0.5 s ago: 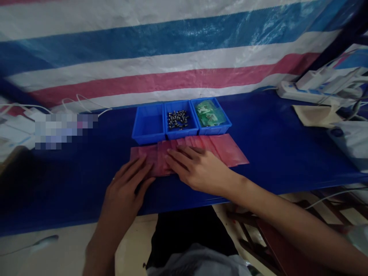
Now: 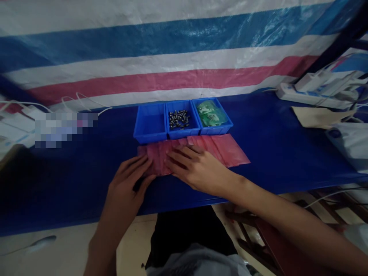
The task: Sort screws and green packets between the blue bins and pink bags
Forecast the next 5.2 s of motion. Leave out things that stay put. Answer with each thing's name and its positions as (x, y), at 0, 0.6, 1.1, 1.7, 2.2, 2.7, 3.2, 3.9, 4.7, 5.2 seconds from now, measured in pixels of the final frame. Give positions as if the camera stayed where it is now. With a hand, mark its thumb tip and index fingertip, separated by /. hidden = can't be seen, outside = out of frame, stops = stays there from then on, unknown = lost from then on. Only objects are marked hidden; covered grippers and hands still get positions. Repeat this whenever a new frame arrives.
handful of dark screws: hidden hidden hidden hidden hidden (179, 119) (176, 124) (179, 120) (176, 148) (176, 146)
left hand: (152, 174)/(152, 159) (182, 170)/(183, 154) (189, 168)/(192, 156) (178, 120)/(181, 113) (176, 132)/(173, 127) (174, 134)/(171, 127) (173, 135)/(173, 127) (158, 118)/(158, 126) (161, 126)/(165, 127) (164, 129)/(167, 129)
right hand: (173, 170)/(165, 163) (226, 167)/(214, 157) (216, 164)/(208, 153) (194, 117)/(174, 111) (179, 119)/(178, 117) (184, 119)/(181, 121) (181, 127)/(178, 127) (181, 130)/(172, 130) (178, 140)/(180, 147) (179, 137)/(174, 147)

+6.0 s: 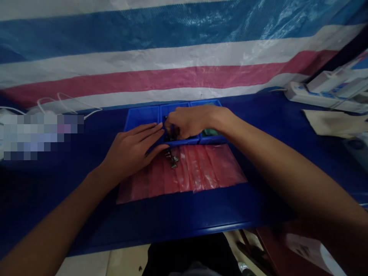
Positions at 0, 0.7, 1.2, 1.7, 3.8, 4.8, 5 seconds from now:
handful of dark screws: (173, 131) (179, 119) (166, 154) (167, 157) (169, 161) stops
left hand: (165, 145)/(170, 134) (167, 146)/(168, 133) (154, 144)/(149, 154) (153, 143)/(160, 143) (164, 143)/(166, 134) (168, 146)/(168, 135) (169, 147)/(168, 136)
right hand: (180, 137)/(174, 142) (181, 131)/(171, 132) (173, 152)/(175, 168) (171, 151)/(175, 166) (168, 135)/(171, 139) (165, 137)/(173, 139) (165, 140)/(175, 142)

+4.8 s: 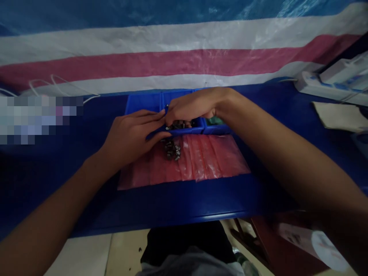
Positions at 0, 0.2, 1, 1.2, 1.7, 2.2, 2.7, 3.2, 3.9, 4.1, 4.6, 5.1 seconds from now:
handful of dark screws: (181, 124) (182, 125) (180, 123) (182, 121) (179, 132) (178, 138) (178, 136) (183, 133) (186, 126) (187, 123) (179, 133) (178, 142)
left hand: (170, 134)/(169, 124) (170, 135)/(169, 125) (169, 135)/(170, 124) (170, 136)/(169, 123) (165, 130)/(169, 124) (161, 129)/(169, 128) (161, 130)/(168, 127) (177, 213)/(190, 211) (177, 191)/(189, 184) (181, 155)/(185, 152) (160, 134)/(169, 130) (158, 134)/(167, 132)
right hand: (166, 125)/(174, 127) (166, 128)/(177, 130) (168, 125)/(170, 128) (170, 122)/(172, 127) (182, 138)/(180, 147) (180, 144)/(179, 155) (181, 144)/(181, 153) (190, 141)/(191, 148) unknown

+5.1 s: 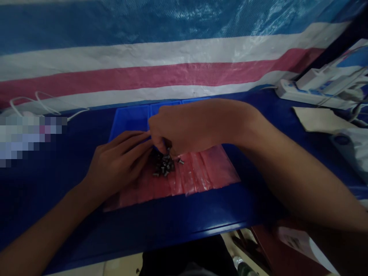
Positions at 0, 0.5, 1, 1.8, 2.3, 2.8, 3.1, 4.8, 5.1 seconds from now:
handful of dark screws: (167, 157) (163, 164) stops
small bunch of dark screws: hidden hidden (179, 133) (179, 133) (179, 133) (181, 133) (178, 133) hidden (167, 139)
right hand: (178, 147)/(174, 160) (169, 130)/(164, 144) (166, 118)/(159, 120) (184, 103)/(180, 109) (180, 125)/(186, 127) (174, 136)/(181, 139) (177, 136)/(183, 140) (157, 141)/(153, 147) (157, 137)/(160, 140)

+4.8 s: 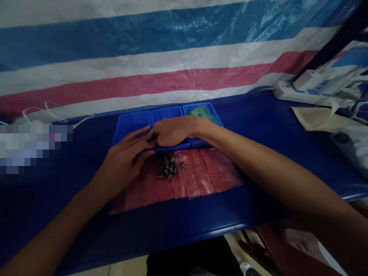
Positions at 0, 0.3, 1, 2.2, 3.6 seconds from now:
small bunch of dark screws: hidden (170, 142) (173, 141) (164, 141) (163, 156)
right hand: (160, 144)/(157, 151) (161, 140)/(164, 143) (163, 144)/(166, 145) (161, 155)/(159, 150) (160, 143)/(154, 159)

